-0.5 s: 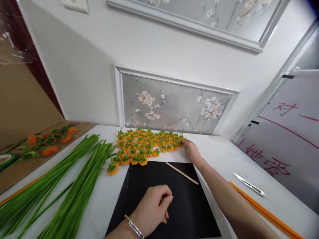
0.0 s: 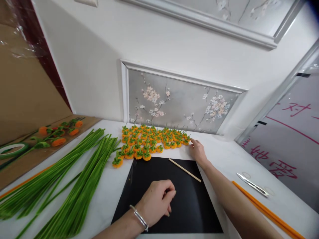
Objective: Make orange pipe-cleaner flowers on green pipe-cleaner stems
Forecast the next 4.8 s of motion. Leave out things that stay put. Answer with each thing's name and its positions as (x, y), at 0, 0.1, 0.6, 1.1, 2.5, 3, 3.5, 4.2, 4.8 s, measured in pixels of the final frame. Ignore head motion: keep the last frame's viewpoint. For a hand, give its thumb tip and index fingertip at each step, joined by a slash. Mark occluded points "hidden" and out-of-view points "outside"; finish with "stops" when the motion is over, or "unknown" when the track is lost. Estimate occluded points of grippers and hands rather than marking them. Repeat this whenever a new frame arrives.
long strand of orange pipe cleaners: hidden hidden hidden hidden hidden hidden hidden outside (177, 180)
bundle of orange pipe cleaners: (267, 212) (267, 212) (267, 212) (267, 212) (307, 236) outside outside (301, 236) (301, 236)
left hand: (175, 192)/(174, 199) (175, 192)/(174, 199) (176, 190)/(176, 197) (183, 184)/(176, 196) (187, 191)/(178, 201) (187, 191)/(179, 202) (186, 190)/(179, 201) (180, 178)/(180, 181) (179, 183)/(177, 187)
right hand: (187, 143)/(189, 139) (190, 145)/(190, 141) (183, 188)/(177, 185) (219, 185)/(212, 183) (253, 193)/(243, 184) (251, 188)/(240, 185) (249, 184)/(243, 181) (178, 180)/(175, 190) (188, 184)/(185, 192)

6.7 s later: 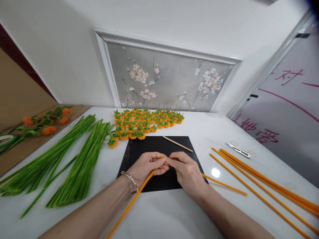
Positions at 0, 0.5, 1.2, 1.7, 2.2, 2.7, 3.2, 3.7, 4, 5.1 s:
long strand of orange pipe cleaners: (164, 159) (162, 166) (168, 162) (169, 164) (169, 162) (169, 164) (169, 166) (171, 166) (168, 163) (171, 164)
left hand: (169, 159)/(168, 161) (171, 162)/(164, 145) (168, 155)/(170, 161) (166, 167)/(167, 171) (167, 164)/(167, 171) (168, 155)/(171, 170) (173, 168)/(169, 177) (166, 168)/(166, 178) (167, 167)/(164, 174) (169, 168)/(170, 165)
right hand: (175, 161)/(162, 160) (176, 167)/(161, 160) (179, 162)/(168, 161) (176, 163)/(172, 168) (176, 160)/(168, 155) (177, 162)/(170, 166) (178, 163)/(172, 168) (178, 165)/(176, 173) (175, 164)/(168, 159) (175, 163)/(171, 166)

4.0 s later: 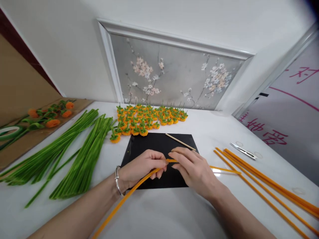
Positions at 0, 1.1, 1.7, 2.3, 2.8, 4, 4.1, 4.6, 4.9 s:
wooden stick: (181, 142) (181, 142) (181, 142) (181, 142) (181, 142) (169, 153) (170, 153) (169, 149) (154, 133)
long strand of orange pipe cleaners: (170, 161) (172, 162) (172, 166) (195, 149) (201, 152) (219, 159) (220, 158) (220, 156) (205, 157)
left hand: (168, 165)/(165, 172) (171, 165)/(172, 162) (168, 164)/(170, 171) (152, 151)/(155, 154) (165, 159)/(169, 162) (165, 150)/(166, 154) (166, 152)/(165, 158) (162, 154)/(158, 165) (152, 144)/(144, 152)
right hand: (177, 162)/(169, 156) (177, 161)/(173, 164) (178, 161)/(175, 169) (208, 151)/(202, 152) (174, 158)/(171, 161) (181, 154)/(175, 153) (182, 154)/(175, 152) (174, 157)/(171, 160) (224, 151)/(228, 138)

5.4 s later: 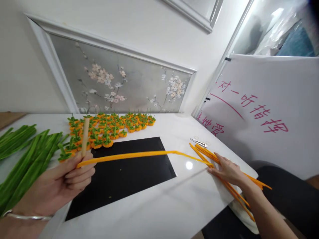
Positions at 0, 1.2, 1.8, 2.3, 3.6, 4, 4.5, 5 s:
wooden stick: (85, 141) (117, 162) (122, 166) (129, 187) (137, 166) (135, 169) (133, 171) (133, 160)
long strand of orange pipe cleaners: (159, 153) (165, 181) (168, 171) (161, 166) (167, 172) (170, 169) (172, 166) (172, 167)
bundle of orange pipe cleaners: (227, 170) (157, 136) (157, 139) stops
left hand: (84, 163)/(73, 165) (114, 169)/(114, 179) (120, 162)/(128, 175) (126, 181)/(123, 205) (123, 176)/(130, 175) (122, 173)/(123, 179) (124, 176)/(125, 175) (122, 172)/(123, 180)
right hand: (212, 166)/(214, 154) (156, 138)/(151, 133) (136, 170)/(131, 174) (137, 171)/(129, 180) (133, 184)/(133, 192) (139, 175)/(130, 176) (145, 167)/(137, 167) (145, 169)/(137, 171)

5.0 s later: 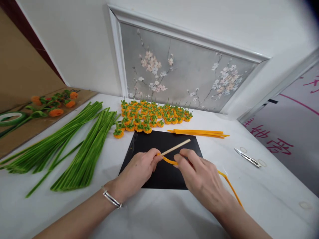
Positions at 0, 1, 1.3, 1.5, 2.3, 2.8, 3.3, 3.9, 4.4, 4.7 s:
wooden stick: (173, 148) (190, 184) (195, 176) (186, 155) (182, 161) (188, 178) (190, 160) (179, 150) (179, 156) (184, 156)
long strand of orange pipe cleaners: (219, 173) (174, 167) (174, 169) (171, 165) (168, 170) (177, 167) (173, 167) (177, 160) (169, 161) (169, 161)
left hand: (161, 156)/(159, 164) (172, 176)/(166, 185) (171, 171)/(171, 174) (165, 162)/(168, 158) (165, 164)/(167, 164) (172, 173)/(170, 176) (167, 164)/(175, 160) (165, 158)/(169, 157) (166, 163)/(167, 160) (168, 164)/(169, 164)
right hand: (184, 162)/(175, 160) (179, 160)/(178, 165) (177, 169)/(180, 179) (174, 174)/(182, 184) (177, 178)/(175, 184) (179, 161)/(178, 164) (174, 177)/(180, 185) (180, 166)/(173, 150) (175, 160)/(170, 159) (176, 160)/(171, 163)

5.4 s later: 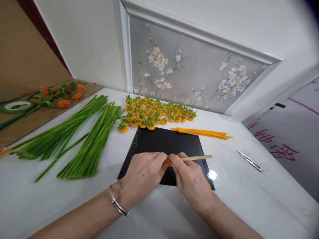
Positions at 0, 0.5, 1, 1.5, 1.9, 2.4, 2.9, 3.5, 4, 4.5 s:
wooden stick: (187, 159) (184, 156) (181, 139) (174, 142) (181, 156) (192, 166) (181, 142) (184, 153) (177, 152) (188, 174)
long strand of orange pipe cleaners: (168, 161) (171, 159) (168, 150) (167, 153) (173, 149) (173, 159) (169, 150) (169, 157) (169, 160) (178, 161)
left hand: (167, 160)/(164, 166) (169, 160)/(175, 154) (166, 147)/(170, 149) (157, 146)/(163, 142) (164, 157)/(169, 158) (165, 159)/(178, 155) (164, 149)/(170, 148) (170, 158)/(172, 165) (162, 153)/(169, 155) (168, 163)/(173, 168)
right hand: (177, 163)/(167, 163) (175, 163)/(166, 157) (174, 154)/(173, 166) (179, 159)/(175, 162) (177, 142)/(180, 145) (174, 147)/(181, 154) (175, 154)/(172, 152) (173, 158)/(173, 161) (178, 163)/(177, 167) (183, 155)/(181, 158)

